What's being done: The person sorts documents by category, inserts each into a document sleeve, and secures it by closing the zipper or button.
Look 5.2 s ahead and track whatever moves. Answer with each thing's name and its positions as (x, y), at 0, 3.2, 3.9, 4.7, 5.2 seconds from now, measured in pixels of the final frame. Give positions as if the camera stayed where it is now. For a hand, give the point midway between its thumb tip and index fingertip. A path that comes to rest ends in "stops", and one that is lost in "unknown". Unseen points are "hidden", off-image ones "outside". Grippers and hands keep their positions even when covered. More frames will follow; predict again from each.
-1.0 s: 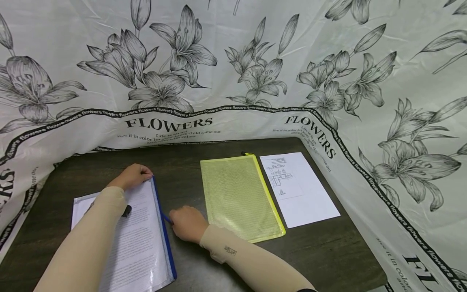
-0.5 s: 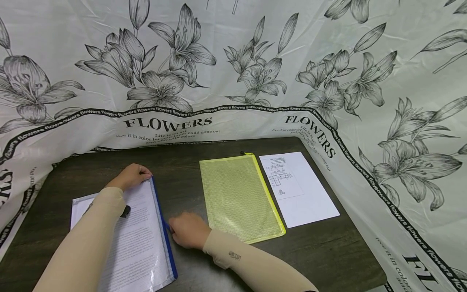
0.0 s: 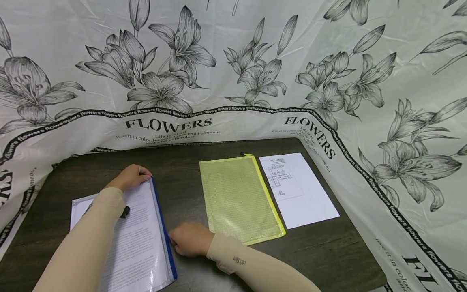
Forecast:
clear document sleeve with blue zipper: (125, 239) (126, 239) (125, 239) (125, 226) (125, 226)
left hand: (147, 177) (147, 177) (149, 173) (184, 179) (215, 187)
right hand: (175, 247) outside (183, 291) (247, 209) (296, 181)

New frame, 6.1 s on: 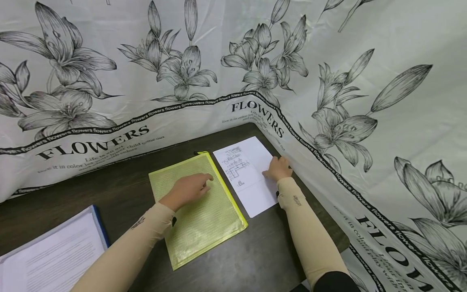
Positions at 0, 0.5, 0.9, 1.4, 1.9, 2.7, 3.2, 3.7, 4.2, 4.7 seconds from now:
yellow mesh zipper sleeve: (196, 208) (196, 208) (196, 208) (192, 210) (185, 213) (182, 217) (177, 218) (175, 219) stops
white sheet with printed diagram: (250, 175) (250, 177) (249, 177) (248, 175) (249, 175) (248, 173) (240, 173) (244, 169) (241, 168) (233, 181)
left hand: (208, 185) (213, 181) (214, 182) (213, 182) (208, 185) (200, 186) (196, 187) (194, 188) stops
right hand: (267, 168) (269, 170) (270, 169) (268, 170) (269, 169) (273, 161) (260, 169) (265, 168) (263, 168) (252, 177)

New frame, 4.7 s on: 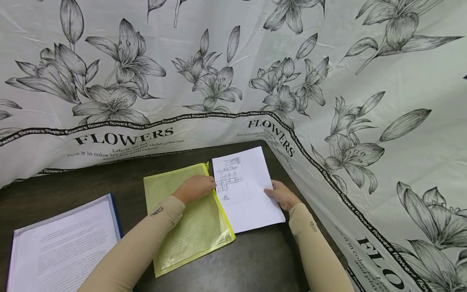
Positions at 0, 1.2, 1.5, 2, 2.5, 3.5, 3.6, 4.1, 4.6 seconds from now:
yellow mesh zipper sleeve: (187, 217) (185, 213) (183, 213) (182, 211) (179, 210) (181, 216) stops
white sheet with printed diagram: (247, 188) (226, 198) (221, 200) (217, 199) (215, 197) (196, 207) (193, 208) (187, 212) (188, 213)
right hand: (262, 187) (238, 195) (234, 196) (234, 196) (233, 193) (213, 198) (210, 199) (205, 199) (213, 198)

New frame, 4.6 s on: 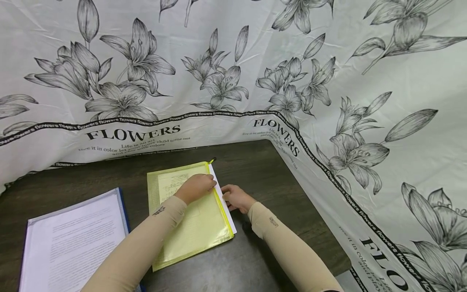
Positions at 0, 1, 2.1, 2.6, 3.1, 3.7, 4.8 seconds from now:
yellow mesh zipper sleeve: (188, 213) (188, 214) (188, 215) (188, 217) (184, 220) stops
white sheet with printed diagram: (193, 209) (189, 212) (188, 215) (188, 217) (184, 220) stops
left hand: (208, 188) (208, 189) (206, 172) (201, 164) (200, 169) stops
right hand: (218, 195) (212, 198) (213, 197) (213, 200) (211, 204) (209, 179) (206, 171)

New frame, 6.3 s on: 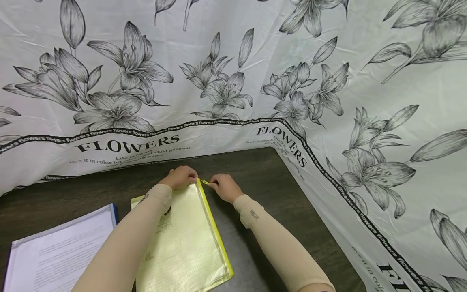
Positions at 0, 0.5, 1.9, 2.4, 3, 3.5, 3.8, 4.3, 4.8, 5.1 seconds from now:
right hand: (207, 187) (207, 191) (211, 197) (211, 202) (213, 206) (217, 210) (219, 214) (225, 224) (232, 244) (237, 260)

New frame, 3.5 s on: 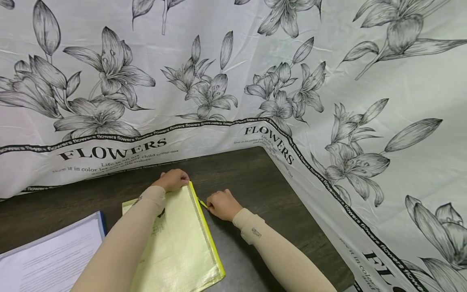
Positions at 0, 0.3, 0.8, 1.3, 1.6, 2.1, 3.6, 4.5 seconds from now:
white sheet with printed diagram: (171, 243) (172, 242) (172, 242) (172, 239) (171, 238) (171, 237) (171, 234) (163, 237)
left hand: (186, 184) (188, 183) (187, 181) (187, 179) (185, 179) (187, 178) (184, 174) (131, 198)
right hand: (207, 212) (209, 215) (215, 224) (222, 244) (228, 259) (233, 277) (200, 255) (197, 258)

